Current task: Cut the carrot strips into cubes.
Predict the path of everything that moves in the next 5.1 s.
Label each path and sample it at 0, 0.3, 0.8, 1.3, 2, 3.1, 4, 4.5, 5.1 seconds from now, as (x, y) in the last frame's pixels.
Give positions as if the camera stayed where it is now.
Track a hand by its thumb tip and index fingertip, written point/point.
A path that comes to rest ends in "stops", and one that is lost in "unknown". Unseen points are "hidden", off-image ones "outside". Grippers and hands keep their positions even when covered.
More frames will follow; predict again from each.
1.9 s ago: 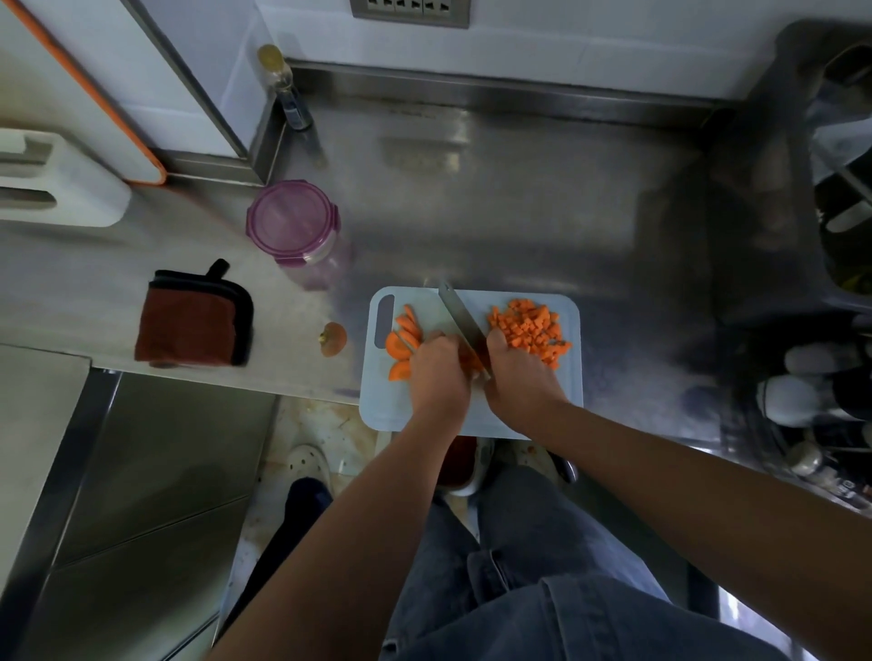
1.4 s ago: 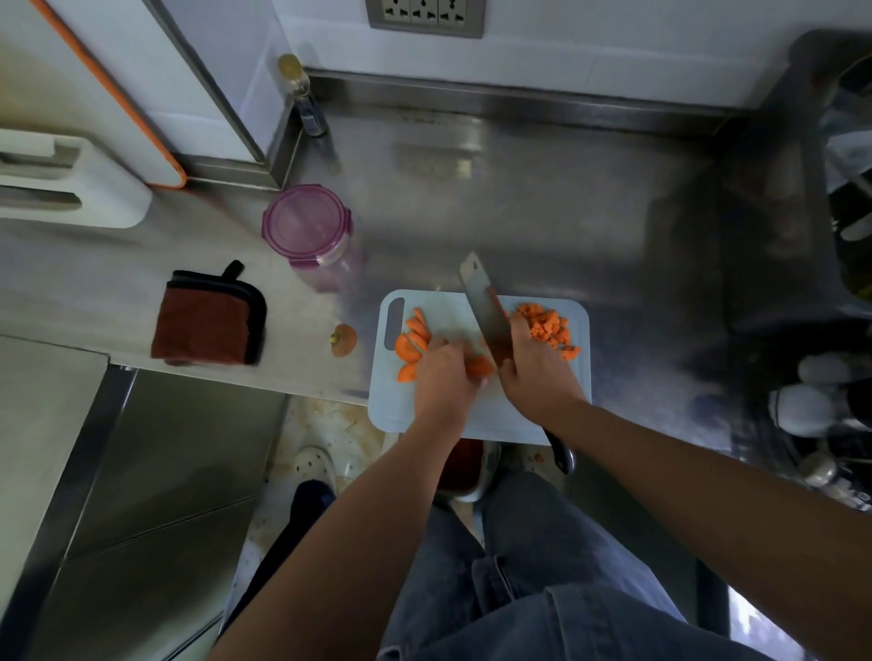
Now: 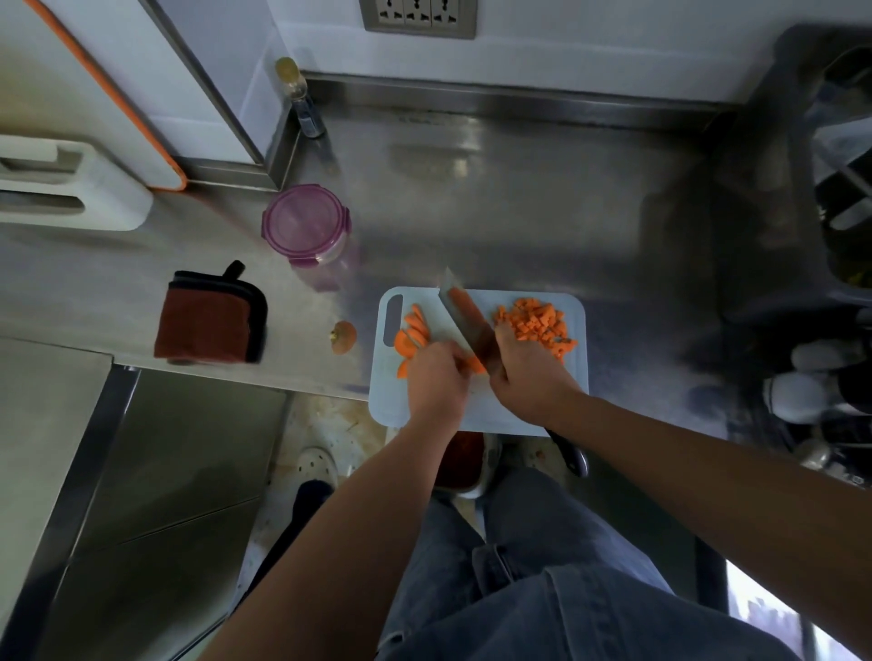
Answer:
stack of carrot slices: (405, 353) (405, 353) (405, 353) (405, 353) (405, 353) (411, 356) (410, 364) (416, 367) (424, 372)
left hand: (465, 361)/(466, 358) (460, 366)/(465, 366) (466, 366)/(464, 364) (457, 366)/(464, 367) (460, 366)/(467, 363) (408, 356)/(391, 334) (388, 373)/(401, 365) (404, 363)/(405, 354) (423, 367)/(409, 355)
right hand: (497, 364)/(493, 336) (492, 379)/(485, 340) (494, 359)/(491, 334) (488, 382)/(483, 341) (501, 359)/(500, 336) (488, 358)/(494, 324) (487, 360)/(493, 322) (490, 367)/(492, 343) (494, 371)/(493, 354)

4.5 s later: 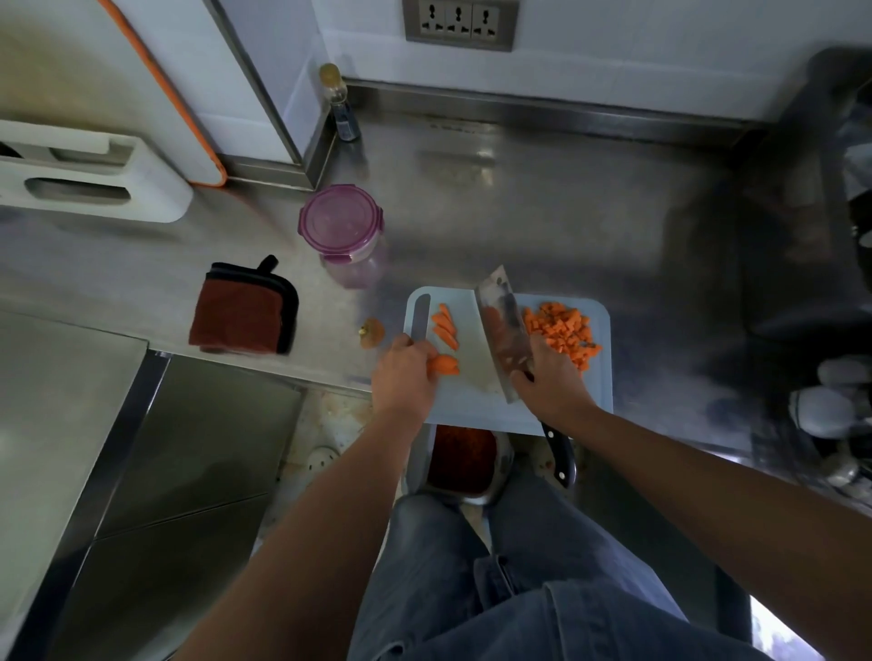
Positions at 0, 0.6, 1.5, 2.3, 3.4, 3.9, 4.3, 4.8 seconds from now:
cleaver with black handle: (510, 343) (511, 347) (522, 360) (520, 340) (499, 347) (502, 343) (498, 349) (515, 323)
stack of carrot slices: (443, 365) (450, 371) (495, 360) (500, 366) (495, 367) (496, 369) (493, 372) (498, 358)
left hand: (431, 361)/(432, 353) (450, 365)/(436, 353) (499, 351)/(482, 360) (493, 351)/(489, 373) (487, 366)/(485, 373) (492, 360)/(485, 370) (489, 363)/(485, 372) (492, 351)/(489, 375)
right hand: (516, 368)/(518, 345) (519, 372)/(519, 355) (536, 387)/(532, 364) (540, 368)/(534, 354) (516, 381)/(515, 340) (522, 374)/(515, 350) (515, 384)/(512, 347) (531, 353)/(528, 313)

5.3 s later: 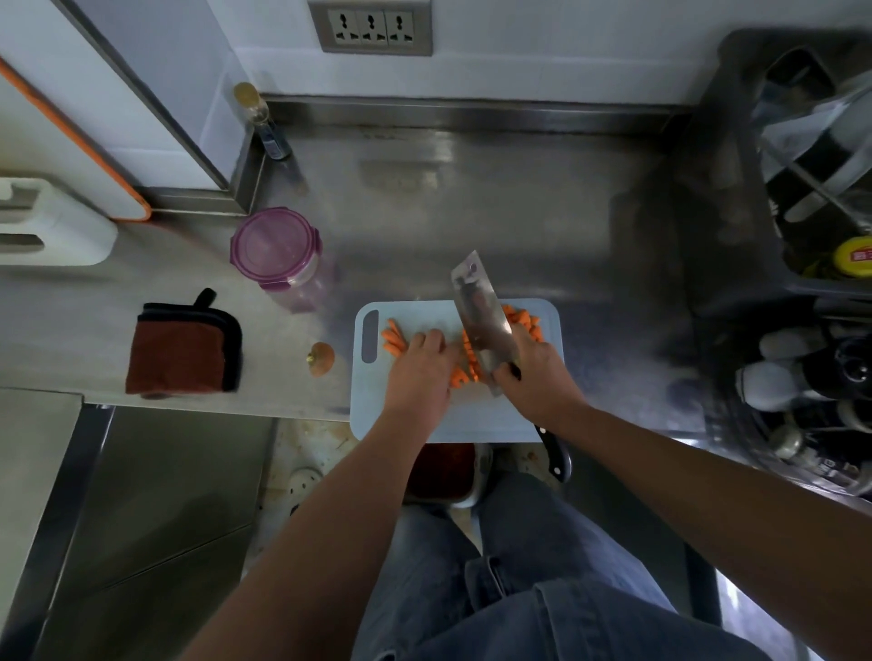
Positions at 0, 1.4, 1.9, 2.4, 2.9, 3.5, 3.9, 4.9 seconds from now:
cleaver with black handle: (490, 331) (453, 348) (454, 350) (455, 338) (451, 352) (450, 336) (446, 348) (449, 346)
left hand: (443, 374)/(456, 341) (442, 379)/(440, 372) (442, 370)/(448, 372) (442, 373)/(443, 368) (433, 373)/(442, 375) stops
right hand: (503, 364)/(498, 346) (472, 385)/(465, 344) (474, 383)/(467, 345) (472, 375)/(467, 340) (473, 388)/(464, 358) (468, 371)/(465, 337) (468, 388)/(462, 353) (469, 381)/(465, 351)

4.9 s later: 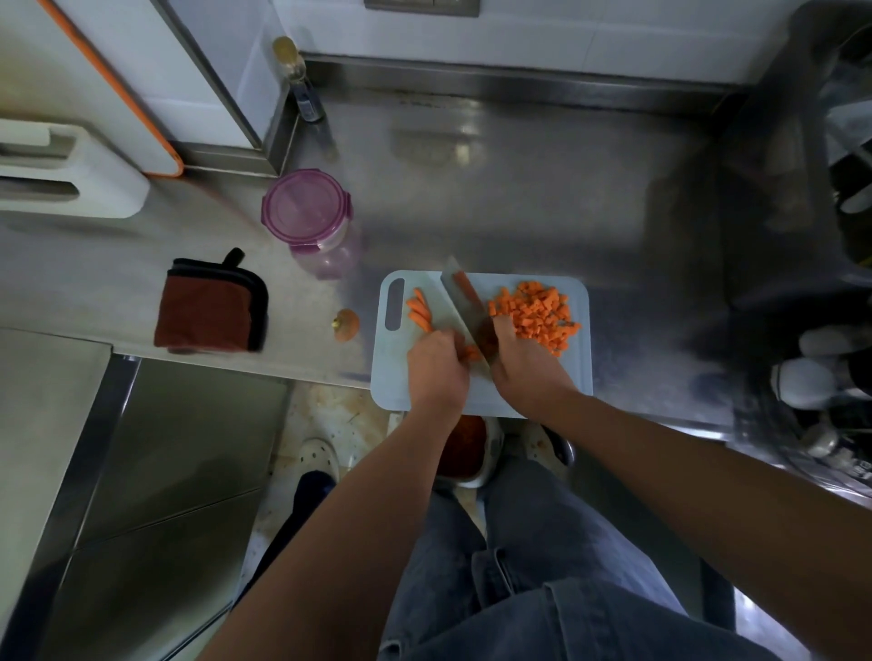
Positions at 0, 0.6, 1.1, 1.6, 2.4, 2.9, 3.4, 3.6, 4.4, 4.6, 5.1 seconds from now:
cleaver with black handle: (477, 320) (472, 329) (486, 318) (495, 330) (482, 307) stops
stack of carrot slices: (418, 313) (418, 313) (418, 313) (418, 313) (421, 314) (431, 318) (434, 328) (433, 329) (439, 329) (439, 329) (447, 329)
left hand: (459, 351)/(463, 348) (459, 347)/(464, 351) (459, 350)/(461, 346) (436, 361)/(440, 359) (416, 323)/(403, 281) (425, 321)/(417, 315) (427, 321)/(424, 319) (440, 332)/(424, 328) (403, 311)/(409, 295) (425, 312)/(415, 291) (453, 320)/(435, 316)
right hand: (495, 357)/(492, 326) (489, 371)/(482, 338) (500, 350)/(497, 320) (509, 360)/(506, 331) (487, 333)/(490, 303) (489, 333)/(492, 298) (490, 334)/(492, 307) (488, 335)/(489, 304) (492, 330)/(494, 298) (492, 328)/(494, 295) (499, 338)/(500, 299)

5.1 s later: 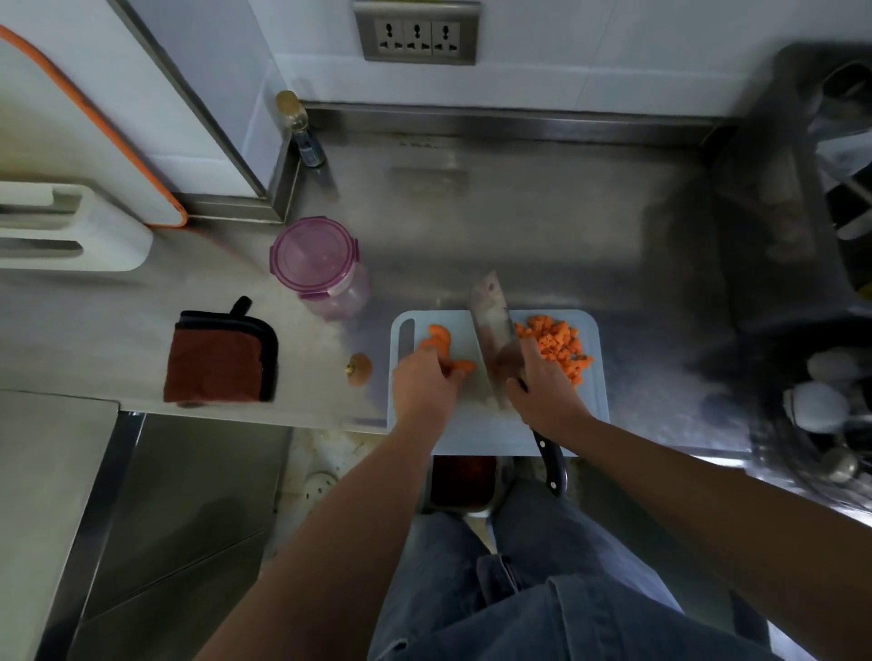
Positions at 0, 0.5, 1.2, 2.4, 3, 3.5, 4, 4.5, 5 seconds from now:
cleaver with black handle: (500, 348) (515, 361) (506, 368) (490, 358) (523, 351) (542, 351) (541, 351) (540, 352) (512, 368)
stack of carrot slices: (461, 368) (505, 391) (500, 394) (484, 391) (511, 390) (510, 396) (513, 395) (514, 403) (475, 389)
left hand: (467, 360)/(448, 356) (495, 386)/(498, 410) (501, 385)/(496, 408) (477, 388)/(474, 412) (501, 391)/(493, 409) (505, 405)/(499, 364) (506, 402)/(507, 360) (508, 404)/(506, 369) (479, 391)/(459, 386)
right hand: (514, 377)/(512, 337) (540, 391)/(528, 359) (531, 410)/(522, 377) (512, 386)/(503, 350) (550, 385)/(539, 363) (562, 382)/(555, 343) (556, 382)/(551, 363) (556, 383)/(547, 356) (532, 397)/(522, 367)

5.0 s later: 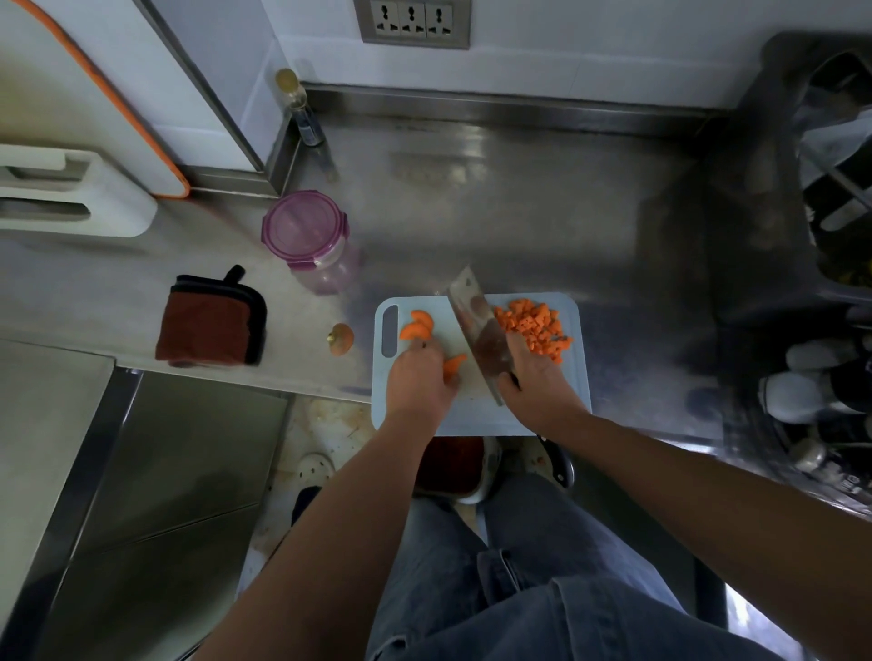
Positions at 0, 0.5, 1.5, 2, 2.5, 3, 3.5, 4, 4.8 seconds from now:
cleaver with black handle: (486, 342) (491, 346) (476, 341) (482, 334) (475, 337) (477, 332) (469, 341) (474, 335) (464, 345)
stack of carrot slices: (452, 364) (469, 363) (468, 368) stops
left hand: (455, 364)/(437, 359) (468, 366)/(455, 355) (462, 366)/(462, 365) stops
right hand: (504, 371)/(497, 342) (509, 373)/(502, 344) (495, 377)/(489, 346) (499, 366)/(494, 340) (495, 375)/(489, 352) (494, 369)/(492, 344) (493, 381)/(488, 357) (491, 371)/(490, 348) (484, 384)/(482, 354)

